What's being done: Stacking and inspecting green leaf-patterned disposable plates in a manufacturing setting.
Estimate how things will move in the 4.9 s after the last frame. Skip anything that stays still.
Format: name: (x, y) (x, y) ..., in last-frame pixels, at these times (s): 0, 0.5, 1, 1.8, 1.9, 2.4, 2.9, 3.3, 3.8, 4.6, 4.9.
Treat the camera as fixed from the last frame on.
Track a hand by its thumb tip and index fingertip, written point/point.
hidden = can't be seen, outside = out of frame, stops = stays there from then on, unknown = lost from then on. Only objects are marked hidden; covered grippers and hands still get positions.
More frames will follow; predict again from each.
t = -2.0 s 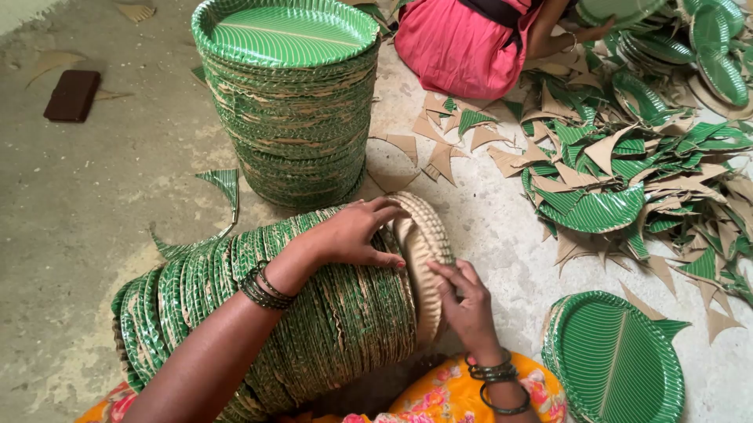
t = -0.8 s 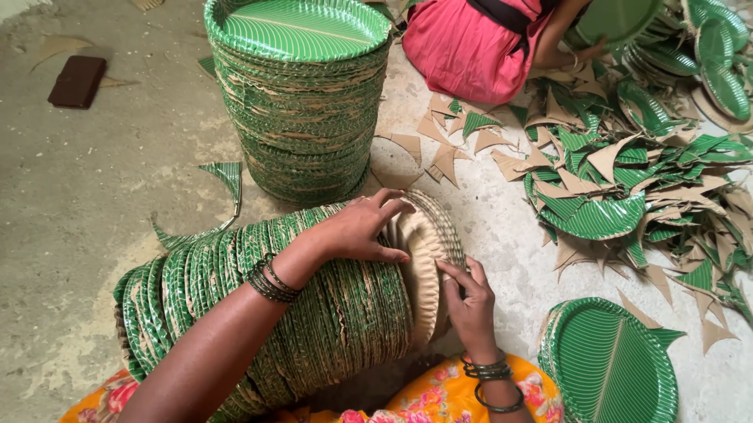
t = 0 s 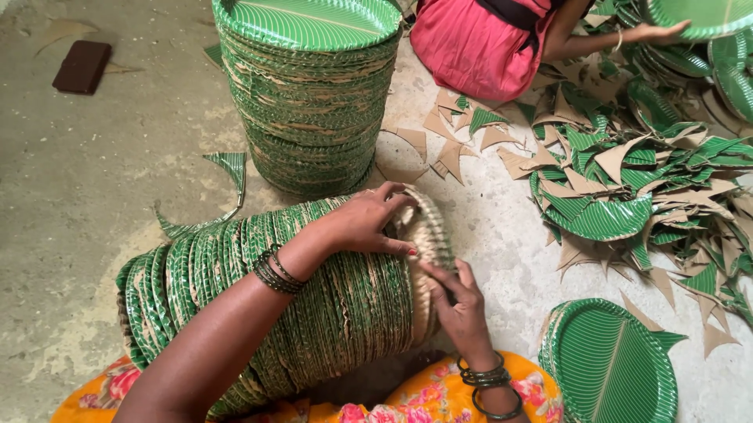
long stack of green leaf plates: (273, 305) (266, 301) (284, 283) (280, 303) (279, 298) (283, 299) (282, 299) (278, 298) (289, 298) (282, 300) (283, 301)
small bunch of green plates with scrap: (429, 253) (440, 247) (628, 208) (555, 262) stops
small bunch of green leaf plates: hidden hidden hidden hidden hidden (429, 258) (419, 256) (409, 258) (426, 257) (409, 254) (408, 252)
left hand: (409, 256)/(413, 201) (408, 252)/(397, 227) (386, 240)/(397, 229) (400, 242)/(414, 220) (399, 242)/(417, 217) (405, 241)/(418, 194) (405, 241)/(418, 195) (407, 241)/(417, 192) (403, 246)/(419, 204) (412, 230)/(409, 169) (410, 226)/(405, 166)
right hand: (429, 284)/(425, 262) (420, 278)/(480, 236) (554, 278)/(574, 259) (429, 287)/(432, 280) (430, 280)/(437, 278) (448, 279)/(443, 255) (421, 284)/(421, 261) (407, 296)/(408, 265) (443, 277)/(436, 254) (411, 286)/(408, 261) (408, 286)/(406, 263)

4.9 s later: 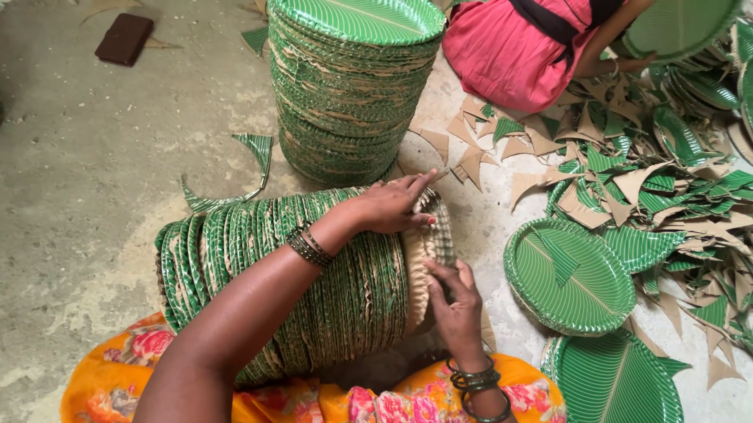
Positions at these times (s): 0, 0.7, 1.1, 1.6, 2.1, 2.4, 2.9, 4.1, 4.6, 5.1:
long stack of green leaf plates: (304, 284) (299, 285) (285, 288) (280, 290) (292, 282) (290, 283) (293, 283) (296, 283) stops
small bunch of green leaf plates: (433, 249) (428, 251) (443, 250) (486, 215) (486, 239) stops
left hand: (433, 225)/(433, 167) (436, 227)/(433, 167) (428, 245)/(437, 172) (405, 233)/(422, 169) (419, 257)/(431, 200) (418, 259)/(430, 204) (416, 257)/(428, 202) (410, 254)/(429, 186) (429, 238)/(418, 159) (426, 244)/(420, 160)
right hand: (426, 283)/(427, 260) (420, 288)/(419, 264) (435, 280)/(451, 247) (465, 268)/(477, 226) (415, 286)/(418, 277) (415, 291)/(421, 284) (408, 295)/(409, 270) (413, 291)/(419, 261) (402, 295)/(405, 275) (402, 297)/(406, 275)

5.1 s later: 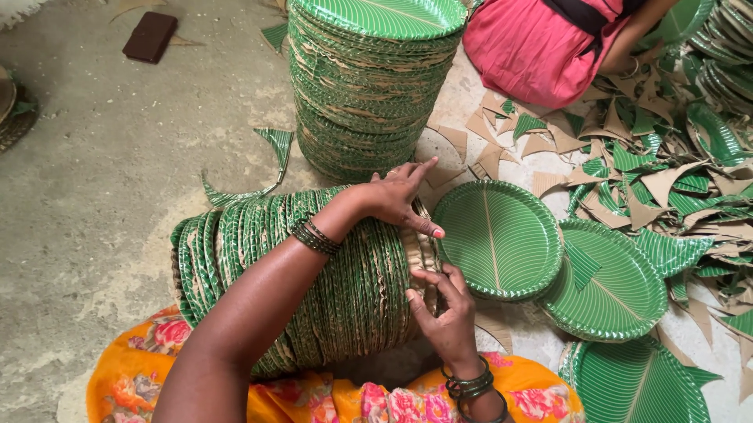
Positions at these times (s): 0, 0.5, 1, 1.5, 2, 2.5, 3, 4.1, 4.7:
long stack of green leaf plates: (306, 282) (308, 278) (309, 278) (308, 278) (309, 278) (312, 279) (309, 278) (283, 284) (308, 258)
small bunch of green leaf plates: (424, 261) (435, 254) (424, 257) (425, 255) (422, 253) (430, 252) (419, 253) (427, 247) (524, 242)
left hand: (436, 241)/(432, 156) (435, 239)/(432, 155) (428, 246)/(436, 158) (431, 241)/(433, 155) (433, 240)/(430, 154) (431, 240)/(429, 155) (430, 241)/(430, 154) (432, 228)/(418, 154) (402, 168)/(377, 137)
right hand: (410, 294)/(415, 272) (433, 279)/(435, 261) (418, 287)/(424, 267) (418, 285)/(423, 262) (406, 297)/(409, 269) (420, 287)/(419, 267) (407, 292)/(411, 276) (414, 292)/(431, 258) (533, 328)/(570, 305)

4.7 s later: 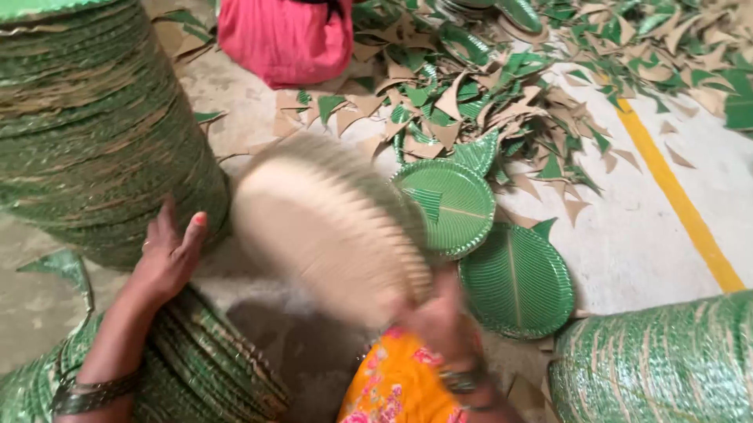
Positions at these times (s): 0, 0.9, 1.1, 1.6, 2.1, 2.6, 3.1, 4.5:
long stack of green leaf plates: (153, 370) (163, 399) (180, 387) (181, 381) (185, 377) (185, 378) (177, 382) (142, 402)
small bunch of green leaf plates: (332, 233) (520, 193) stops
small bunch of green leaf plates: hidden hidden hidden hidden (290, 295) (286, 296) (277, 299) (237, 311)
left hand: (203, 219)/(165, 198) (253, 238)/(222, 239) (256, 233)/(226, 236) (256, 224)/(221, 223) (257, 222)/(218, 216) (257, 220)/(218, 216) (254, 215)/(216, 215) unknown
right hand: (389, 296)/(411, 255) (385, 221)/(383, 216) (351, 234)/(363, 217) (276, 285)/(269, 258) (285, 290)/(270, 265) (279, 304)/(262, 284) (257, 323)/(248, 286) (237, 359)/(225, 316)

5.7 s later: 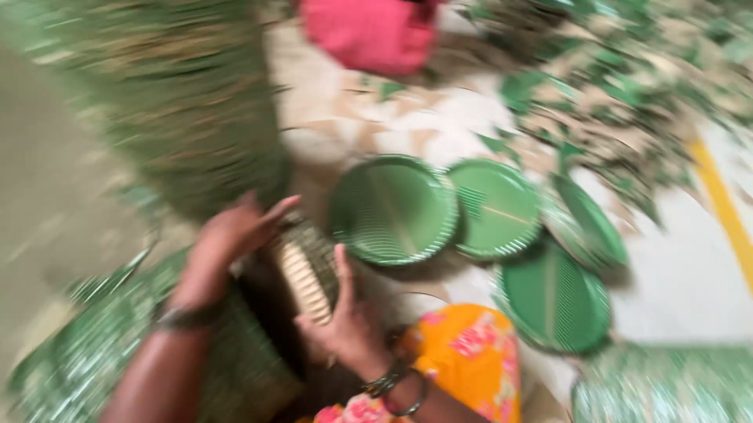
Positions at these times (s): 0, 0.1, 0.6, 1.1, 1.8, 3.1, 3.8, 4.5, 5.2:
long stack of green leaf plates: (159, 352) (169, 329) (202, 315) (200, 298) (185, 302) (174, 340) (202, 340) (191, 362) (156, 357)
small bunch of green plates with scrap: (492, 209) (492, 209) (492, 209) (492, 209) (492, 209) (507, 203) (588, 294) (574, 311) (580, 296)
small bunch of green leaf plates: (393, 210) (393, 210) (393, 210) (393, 210) (393, 210) (393, 210) (393, 210) (393, 210) (406, 217)
small bunch of green leaf plates: (585, 226) (585, 226) (585, 226) (585, 226) (605, 245) (581, 285) (581, 285) hidden hidden
small bunch of green leaf plates: (308, 273) (315, 282) (391, 288) (351, 274) (311, 291) (317, 301) (317, 291) (317, 296) (317, 288)
left hand: (285, 225)/(286, 196) (282, 201)/(241, 201) (271, 205)/(247, 245) (277, 244)/(254, 242) (258, 266)/(257, 237) (265, 273)/(267, 242) (262, 264)/(260, 237) (263, 270)/(258, 241) (263, 264)/(265, 226)
right hand: (301, 316)/(349, 246) (318, 316)/(370, 249) (434, 372)/(440, 333) (394, 344)/(394, 342) (581, 276)/(589, 263) (497, 243)/(484, 228) (558, 336)/(547, 299) (597, 319)/(610, 323) (420, 267)/(397, 253)

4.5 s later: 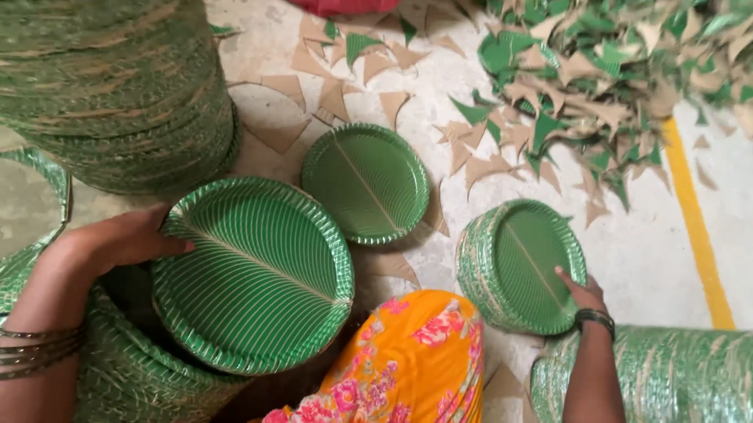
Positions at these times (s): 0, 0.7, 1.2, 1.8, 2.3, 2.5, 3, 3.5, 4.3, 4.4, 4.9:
long stack of green leaf plates: (112, 358) (65, 358) (129, 336) (128, 323) (111, 356) (113, 340) (101, 341) (142, 313) (162, 317) (182, 319) (226, 303)
small bunch of green leaf plates: (365, 183) (357, 178) (492, 138) (539, 249) (546, 274) (546, 274) (546, 274) hidden hidden hidden hidden
small bunch of green leaf plates: (253, 276) (252, 268) (255, 261) (258, 257) (257, 255) (256, 251) (422, 189) (550, 246) (505, 250) hidden hidden
left hand: (191, 248)/(184, 213) (191, 240)/(192, 195) (195, 234)/(197, 205) (201, 226)/(195, 193) (212, 221)/(211, 192) (210, 215)/(202, 205) (240, 201)/(239, 205) (227, 250)/(217, 223) (248, 236)/(226, 232) (200, 213)/(196, 179) (35, 260)/(104, 237)
right hand: (553, 270)/(565, 271) (378, 229)/(352, 216) (492, 229)/(476, 192) (512, 299)/(506, 260) (339, 322)/(291, 306) (331, 328)/(293, 296) (456, 280)/(436, 247) (511, 287)/(510, 257) (259, 236)/(254, 217) (245, 240)/(237, 227) (275, 223)/(261, 213)

